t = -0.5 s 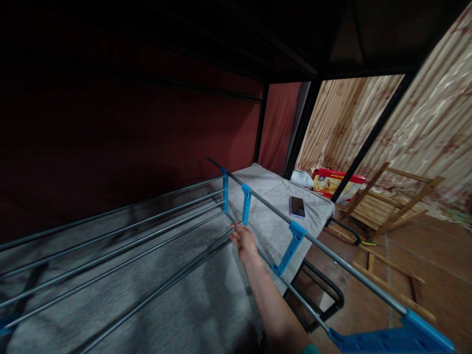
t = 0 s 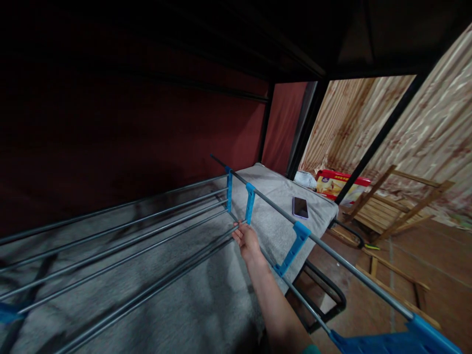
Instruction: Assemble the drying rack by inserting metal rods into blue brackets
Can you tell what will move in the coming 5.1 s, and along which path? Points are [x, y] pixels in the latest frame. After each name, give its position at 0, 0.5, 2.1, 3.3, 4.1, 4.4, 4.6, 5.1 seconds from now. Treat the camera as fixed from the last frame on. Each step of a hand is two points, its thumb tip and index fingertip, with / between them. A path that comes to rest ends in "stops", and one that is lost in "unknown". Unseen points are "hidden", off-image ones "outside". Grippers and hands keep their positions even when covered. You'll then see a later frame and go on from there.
drying rack frame with blue brackets: [162, 224] [162, 224] [162, 224] [162, 224] [160, 237] stops
gray metal rod: [170, 273] [155, 289] [159, 282] [143, 293] [127, 291] [133, 290] [133, 290] [137, 290]
right hand: [239, 223]/[241, 224] [234, 230]/[236, 228] [239, 231]/[239, 232] [172, 280]/[174, 280] [138, 283]/[137, 284] [140, 283]/[137, 284] [139, 285]/[138, 285] [79, 341]/outside

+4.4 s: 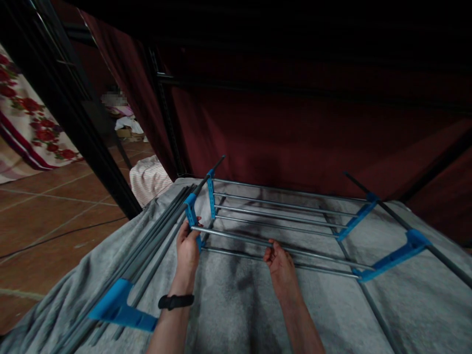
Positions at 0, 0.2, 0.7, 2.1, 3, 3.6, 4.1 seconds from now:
left hand: [200, 228]/[197, 220] [191, 227]/[194, 221] [192, 225]/[194, 223] [191, 223]/[192, 223] stops
right hand: [275, 244]/[271, 243] [275, 245]/[271, 244] [250, 252]/[242, 260] [213, 232]/[197, 219] [199, 227]/[198, 228] [196, 231]/[196, 228] [197, 237]/[198, 233]

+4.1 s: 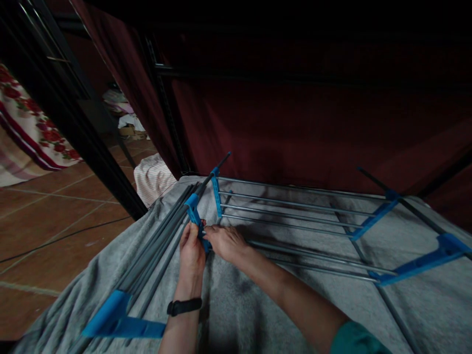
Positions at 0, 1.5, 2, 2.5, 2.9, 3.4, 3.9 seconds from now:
drying rack frame with blue brackets: [281, 215] [283, 216] [284, 212] [292, 211] [298, 205] stops
left hand: [195, 224]/[198, 224] [201, 224]/[204, 226] [208, 227]/[213, 223] unknown
right hand: [203, 239]/[204, 234] [211, 244]/[212, 244] [213, 240]/[211, 239] [357, 284]/[346, 272] [388, 292]/[387, 276] [382, 284]/[379, 280] [381, 284]/[377, 279]

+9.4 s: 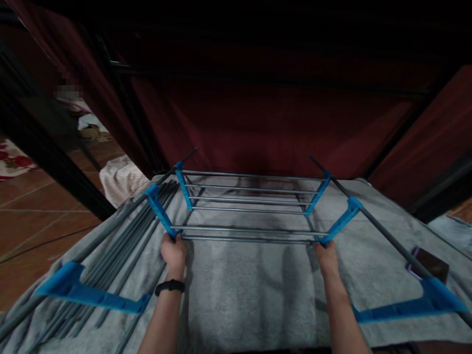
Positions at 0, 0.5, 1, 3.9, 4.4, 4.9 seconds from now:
right hand: [316, 243]/[322, 242] [318, 243]/[326, 245] [316, 240]/[325, 243] [273, 236]/[271, 234] [285, 237]/[283, 235] [293, 235]/[290, 233]

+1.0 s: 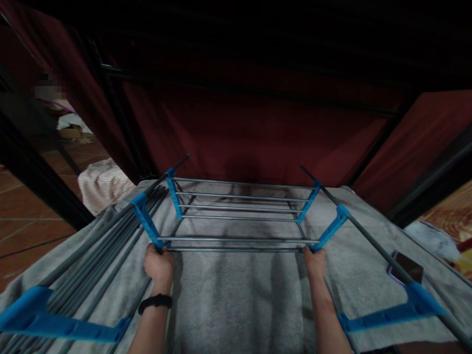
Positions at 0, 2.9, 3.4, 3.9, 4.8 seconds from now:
right hand: [306, 248]/[315, 250] [265, 244]/[263, 242] [277, 245]/[275, 243] [284, 243]/[281, 241] [306, 235]/[306, 236]

